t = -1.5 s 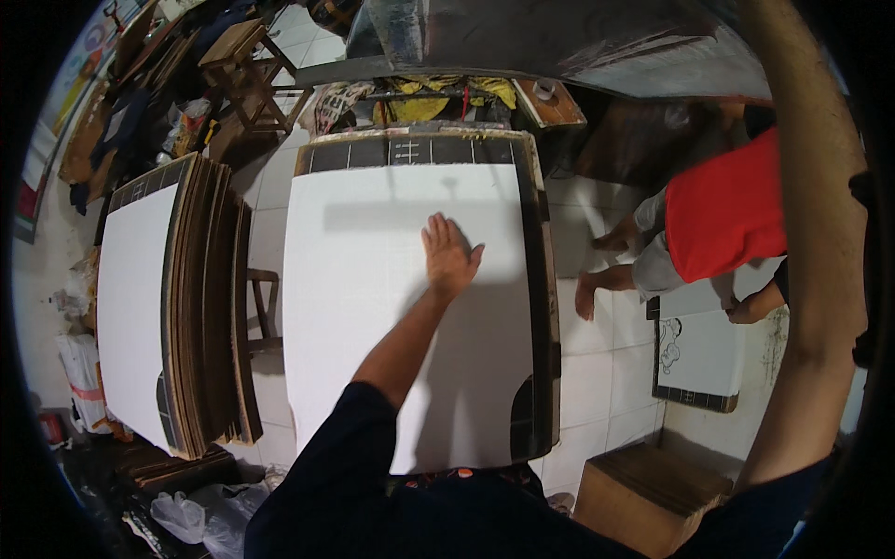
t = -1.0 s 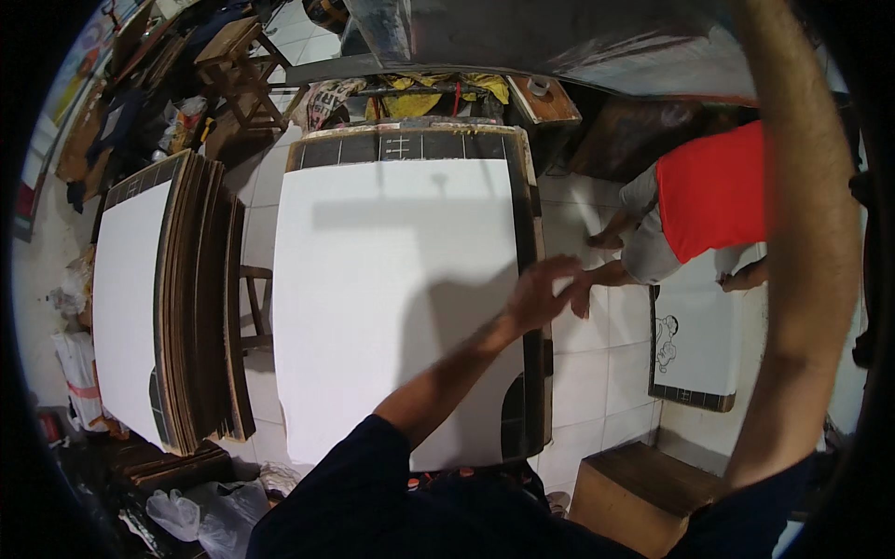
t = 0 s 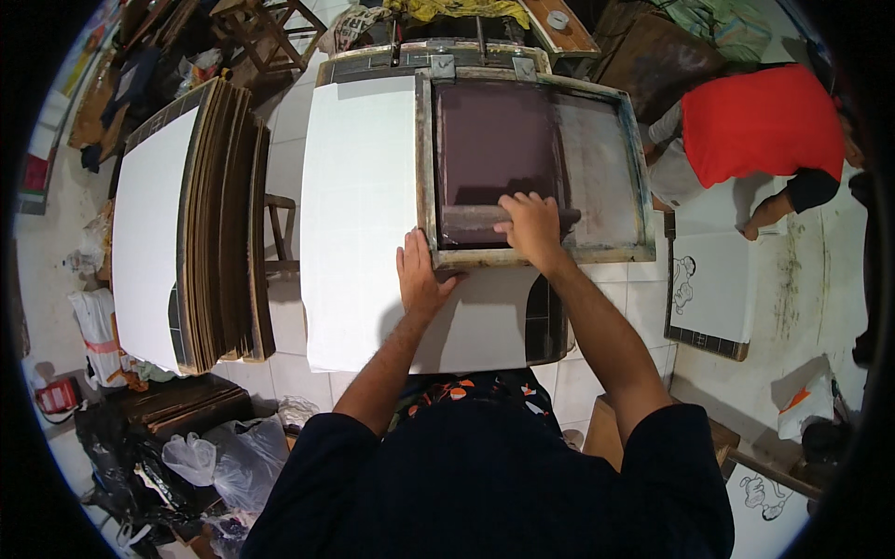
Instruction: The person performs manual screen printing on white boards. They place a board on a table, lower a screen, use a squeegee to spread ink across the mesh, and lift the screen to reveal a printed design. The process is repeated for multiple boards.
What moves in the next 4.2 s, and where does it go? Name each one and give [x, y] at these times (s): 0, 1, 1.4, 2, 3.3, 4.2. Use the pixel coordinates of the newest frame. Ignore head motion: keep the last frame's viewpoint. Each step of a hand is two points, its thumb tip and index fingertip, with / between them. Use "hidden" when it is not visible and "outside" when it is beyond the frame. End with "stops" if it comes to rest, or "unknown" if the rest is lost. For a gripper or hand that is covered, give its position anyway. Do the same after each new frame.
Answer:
ink-stained squeegee: [510, 215] [503, 110] [501, 120] [506, 248] [504, 122] [521, 241]
left hand: [462, 274]/[418, 232] [459, 294]/[412, 248] [457, 292]/[413, 245] [452, 276]/[415, 235] [451, 284]/[409, 243] [461, 261]/[411, 210]
right hand: [498, 228]/[503, 211] [499, 117]/[494, 105] [496, 127]/[493, 113] [512, 262]/[505, 239] [499, 124]/[497, 108] [513, 253]/[521, 230]

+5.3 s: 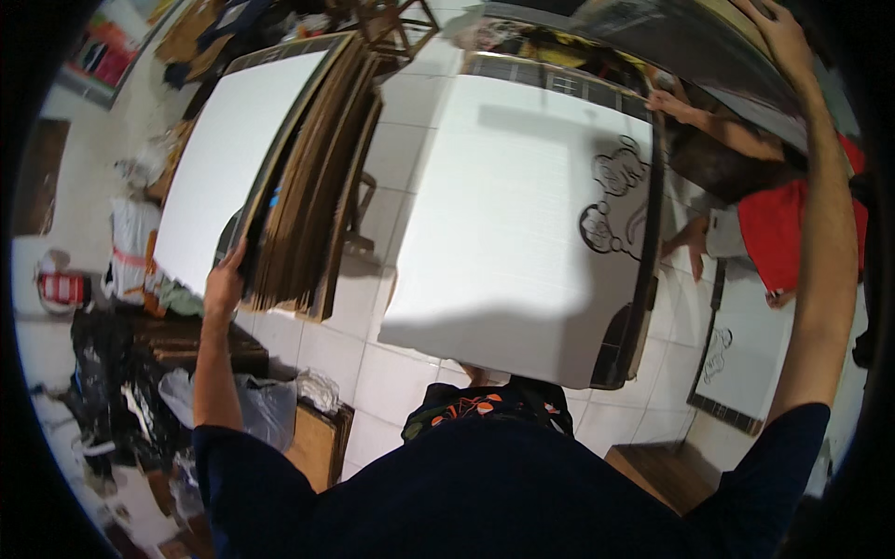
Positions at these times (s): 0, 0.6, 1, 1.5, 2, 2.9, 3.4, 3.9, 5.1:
wooden screen printing frame: [671, 49] [671, 32] [688, 49] [701, 67] [714, 79] [665, 206] [616, 204] [600, 221] [640, 212]
white board with black border: [245, 161] [379, 243] [428, 242] [518, 235] [522, 231] [507, 256] stops
left hand: [238, 273]/[248, 238] [262, 346]/[278, 356] [323, 316]/[333, 338] [412, 256]/[378, 253] [422, 244]/[378, 241] [553, 255]/[524, 209] [480, 253]/[465, 222] [464, 255]/[441, 223] [542, 277]/[507, 233]
right hand: outside/[751, 10] outside outside/[747, 6] outside outside [601, 253]/[633, 243] [621, 346]/[620, 346] [528, 310]/[532, 288] [722, 280]/[704, 287]

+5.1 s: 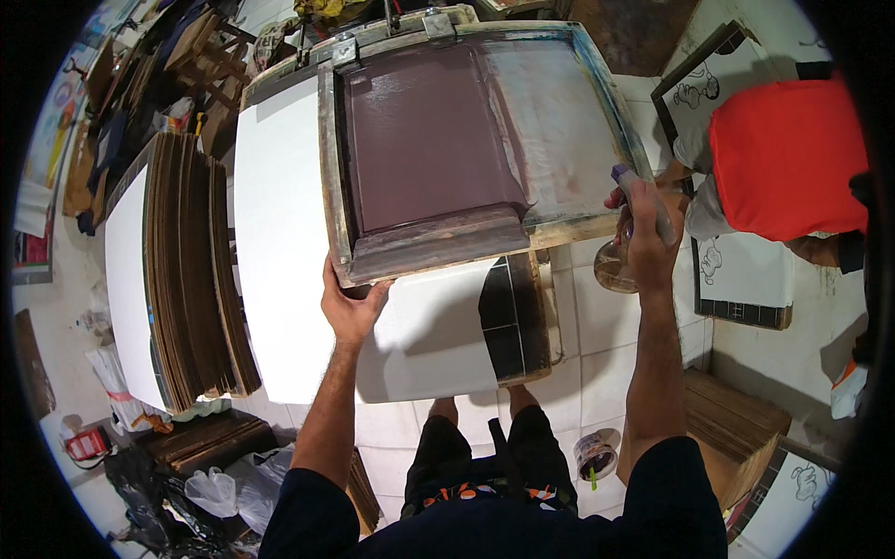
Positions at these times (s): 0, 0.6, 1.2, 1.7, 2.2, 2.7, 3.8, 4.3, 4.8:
wooden screen printing frame: [482, 140] [481, 139] [497, 145] [467, 169] [492, 172] [467, 138] [453, 133] stops
ink-stained squeegee: [439, 245] [439, 245] [439, 245] [439, 245] [439, 245] [439, 245] [434, 116] stops
spray bottle with purple nozzle: [629, 231] [579, 251] [649, 302] hidden hidden hidden hidden hidden hidden
left hand: [391, 280]/[334, 250] [391, 281]/[335, 250] [374, 288]/[320, 259] [318, 295]/[288, 277] [345, 302]/[304, 275] [395, 283]/[334, 254] [411, 295]/[349, 255] stops
right hand: [636, 180]/[614, 201] [568, 227]/[558, 235] [653, 293]/[651, 277] [486, 289]/[485, 274] [502, 275]/[503, 262] [454, 284]/[447, 244] [425, 126]/[418, 110] [419, 113]/[412, 97] [429, 120]/[410, 106]

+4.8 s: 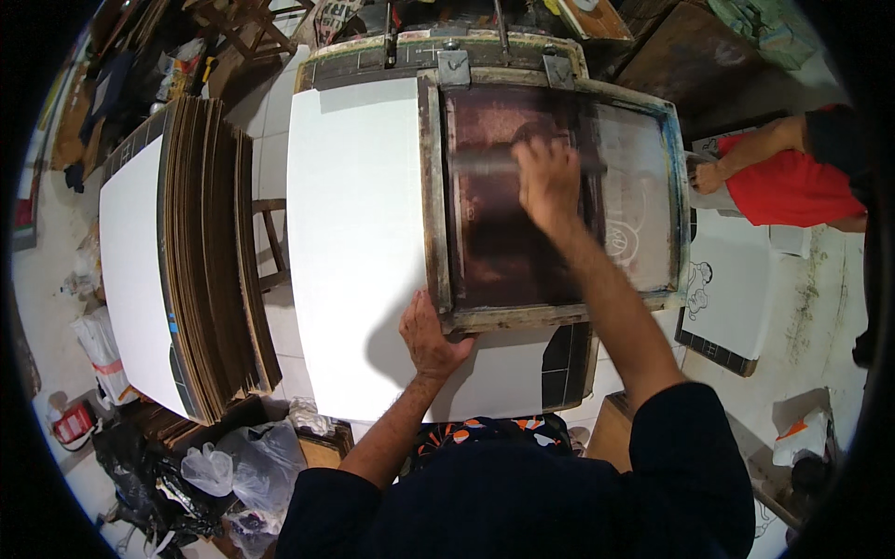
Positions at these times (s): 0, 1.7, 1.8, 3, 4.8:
wooden screen printing frame: [557, 200] [564, 209] [563, 209] [589, 191] hidden
ink-stained squeegee: [529, 162] [538, 290] [538, 291] [564, 313] hidden
paint-stained printing table: [442, 224] [442, 224] [442, 224] [442, 224] [427, 206]
left hand: [473, 329]/[424, 292] [472, 328]/[424, 285] [472, 329]/[423, 286] [491, 334]/[413, 275] [361, 254]/[373, 254]
right hand: [528, 169]/[516, 150] [533, 295]/[531, 274] [533, 296]/[531, 276] [540, 320]/[571, 295] unknown

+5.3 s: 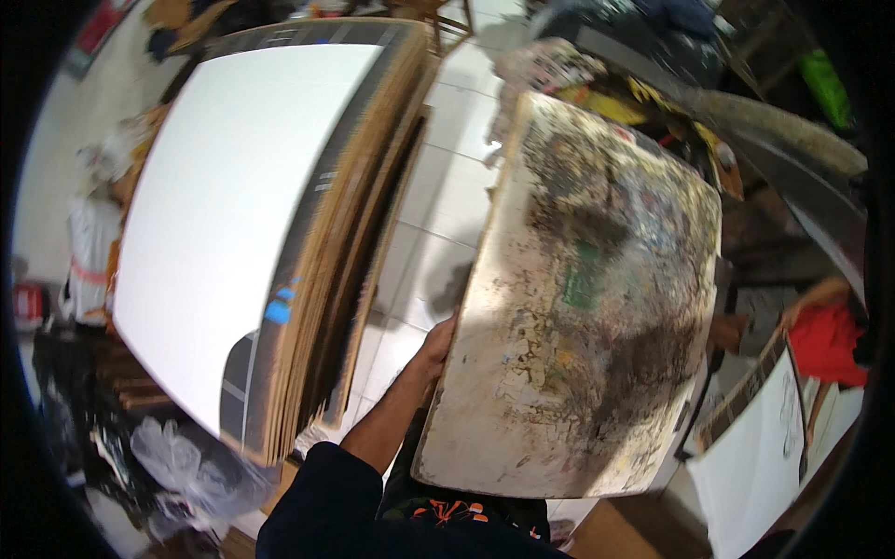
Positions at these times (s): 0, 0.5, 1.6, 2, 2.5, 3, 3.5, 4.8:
wooden screen printing frame: hidden hidden [799, 173] [829, 216] [847, 232] [834, 237] [786, 350] [672, 337]
white board with black border and blue tape: [238, 224] [238, 224] [414, 382] [495, 363] [549, 345] [547, 342] [554, 358] [554, 358]
paint-stained printing table: [585, 300] [546, 330] stops
left hand: [458, 326]/[467, 332] [291, 394]/[276, 376] [317, 482]/[314, 478] [356, 451]/[332, 443] [422, 421]/[375, 399] [414, 401]/[360, 380] [646, 452]/[642, 384] [562, 442]/[546, 403]

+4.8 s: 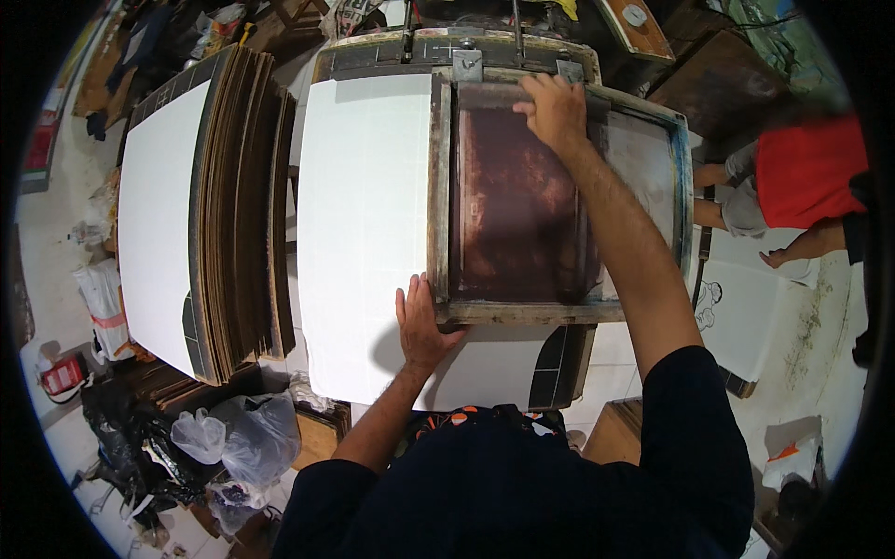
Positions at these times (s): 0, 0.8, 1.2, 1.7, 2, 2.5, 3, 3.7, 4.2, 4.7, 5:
wooden screen printing frame: [562, 196] [562, 196] [562, 196] [562, 196] [562, 196] [567, 205] [563, 203] [567, 203] [657, 116] outside outside
ink-stained squeegee: [531, 98] [529, 108] [531, 108] [538, 196] [529, 293] [539, 268] [539, 186] [530, 309] [694, 168] hidden hidden
left hand: [468, 325]/[424, 280] [465, 329]/[423, 284] [467, 329]/[423, 282] [468, 321]/[425, 277] [468, 312]/[427, 272] [459, 312]/[416, 268] [457, 321]/[416, 276] [456, 316]/[424, 272] [304, 272]/[267, 225] [221, 340]/[208, 323] [212, 338]/[208, 299]
right hand: [518, 109]/[524, 94] [530, 120]/[518, 100] [534, 113]/[522, 100] [534, 200]/[529, 183] [533, 306]/[525, 289] [531, 272]/[532, 257] [529, 191]/[531, 170] [532, 320]/[526, 297] [628, 184]/[722, 138] unknown

